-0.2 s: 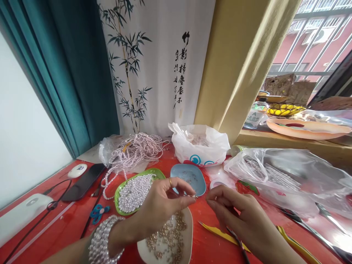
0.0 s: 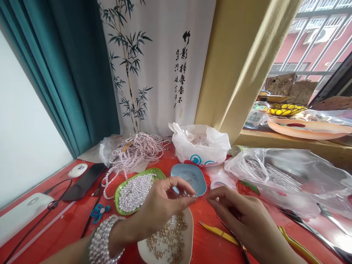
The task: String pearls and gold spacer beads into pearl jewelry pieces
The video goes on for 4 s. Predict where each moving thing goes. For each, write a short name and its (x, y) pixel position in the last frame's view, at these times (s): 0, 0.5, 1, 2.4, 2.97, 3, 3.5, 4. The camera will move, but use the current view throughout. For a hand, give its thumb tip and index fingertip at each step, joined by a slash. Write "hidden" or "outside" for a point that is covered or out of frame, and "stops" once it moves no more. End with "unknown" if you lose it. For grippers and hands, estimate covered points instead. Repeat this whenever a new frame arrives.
short pearl strand with gold spacers: (184, 197) (174, 218) (175, 218) (187, 204) (188, 199) (188, 199) (187, 200) (192, 200)
left hand: (197, 199)/(193, 195) (198, 197)/(191, 196) (197, 199)/(192, 198) (203, 206)/(196, 206) (197, 203)/(198, 197) (196, 203)/(197, 196) (198, 202)/(196, 196) (197, 200)/(195, 197)
right hand: (210, 200)/(206, 203) (213, 204)/(205, 207) (212, 206)/(205, 210) (206, 205)/(203, 211) (205, 202)/(201, 207) (205, 202)/(201, 206) (205, 204)/(200, 209) (205, 206)/(201, 210)

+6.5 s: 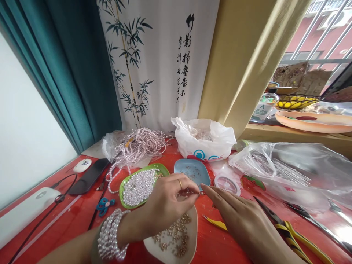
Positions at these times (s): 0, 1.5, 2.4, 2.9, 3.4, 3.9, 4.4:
short pearl strand with gold spacers: (188, 192) (191, 194) (183, 217) (184, 220) (200, 198) (201, 199) (210, 199)
left hand: (197, 194)/(202, 196) (194, 194)/(199, 196) (191, 188)/(194, 192) (194, 192)/(196, 197) (192, 191)/(194, 194) (192, 195)/(195, 200) (208, 209)/(204, 189)
right hand: (226, 200)/(202, 187) (209, 194)/(201, 206) (215, 188)/(211, 188) (210, 192)/(205, 195) (234, 180)/(234, 187) (221, 183)/(220, 190) (228, 180)/(227, 186)

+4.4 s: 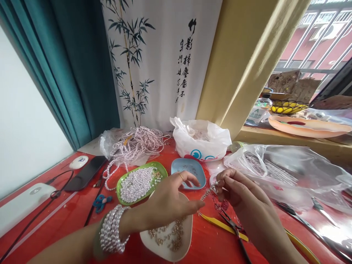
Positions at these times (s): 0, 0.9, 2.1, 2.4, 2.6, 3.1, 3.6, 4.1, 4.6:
short pearl strand with gold spacers: (206, 195) (201, 200) (195, 202) (195, 203) (196, 200) (203, 201) (197, 204) (195, 204) (198, 205)
left hand: (204, 204)/(200, 186) (199, 192)/(203, 193) (203, 194)/(204, 196) (203, 196)/(204, 195) (196, 193)/(204, 190) (191, 196)/(202, 200) (200, 195)/(205, 195) (200, 197)/(206, 195) (193, 197)/(199, 202)
right hand: (223, 177)/(222, 183) (213, 187)/(208, 188) (214, 185)/(209, 186) (210, 190)/(208, 194) (214, 191)/(211, 196) (225, 186)/(221, 192) (212, 191)/(210, 196) (212, 193)/(209, 199) (216, 190)/(212, 200)

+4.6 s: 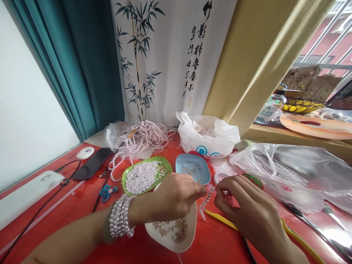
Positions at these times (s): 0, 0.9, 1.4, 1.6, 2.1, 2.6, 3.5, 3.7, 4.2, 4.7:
short pearl strand with gold spacers: (206, 201) (195, 206) (191, 204) (190, 203) (188, 206) (187, 205) (189, 208) (188, 209) (185, 213) (188, 212)
left hand: (201, 193)/(207, 198) (211, 190)/(210, 189) (209, 185)/(209, 184) (208, 181)/(208, 185) (207, 184)/(210, 189) (207, 182)/(207, 182) (211, 190)/(208, 200) (209, 195)/(208, 201) (212, 198)/(212, 205) (209, 198)/(209, 208)
right hand: (225, 187)/(221, 197) (216, 188)/(212, 193) (204, 194)/(200, 199) (204, 193)/(196, 199) (207, 202)/(197, 207) (206, 203)/(195, 207) (208, 191)/(209, 200) (211, 195)/(216, 204) (210, 194)/(217, 204) (214, 194)/(221, 202)

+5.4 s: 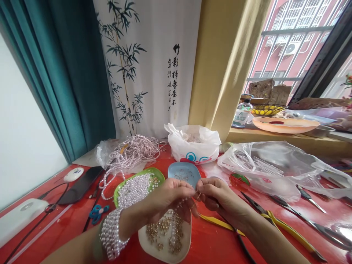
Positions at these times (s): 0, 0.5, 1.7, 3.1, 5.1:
short pearl strand with gold spacers: (177, 211) (175, 210) (178, 215) (183, 223) (180, 227)
small black-handled pliers: (238, 236) (238, 236) (238, 236) (220, 226) (221, 230)
left hand: (194, 192)/(200, 200) (192, 195)/(199, 203) (197, 191)/(199, 196) (202, 199)/(204, 195) (205, 204)/(208, 200)
right hand: (197, 189)/(202, 196) (196, 189)/(206, 199) (202, 179)/(204, 187) (230, 237)/(217, 244) (228, 240)/(216, 249)

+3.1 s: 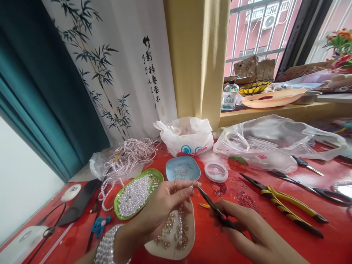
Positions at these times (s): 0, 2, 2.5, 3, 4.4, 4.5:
short pearl strand with gold spacers: (181, 218) (178, 222) (179, 223) (179, 223) (179, 237) (178, 238)
small black-handled pliers: (219, 213) (219, 216) (220, 216) (221, 216) (224, 231) (224, 231)
left hand: (196, 189)/(199, 185) (200, 194)/(204, 189) (200, 198)/(205, 191) (200, 197)/(207, 190) (202, 206)/(205, 196) (202, 206)/(206, 197)

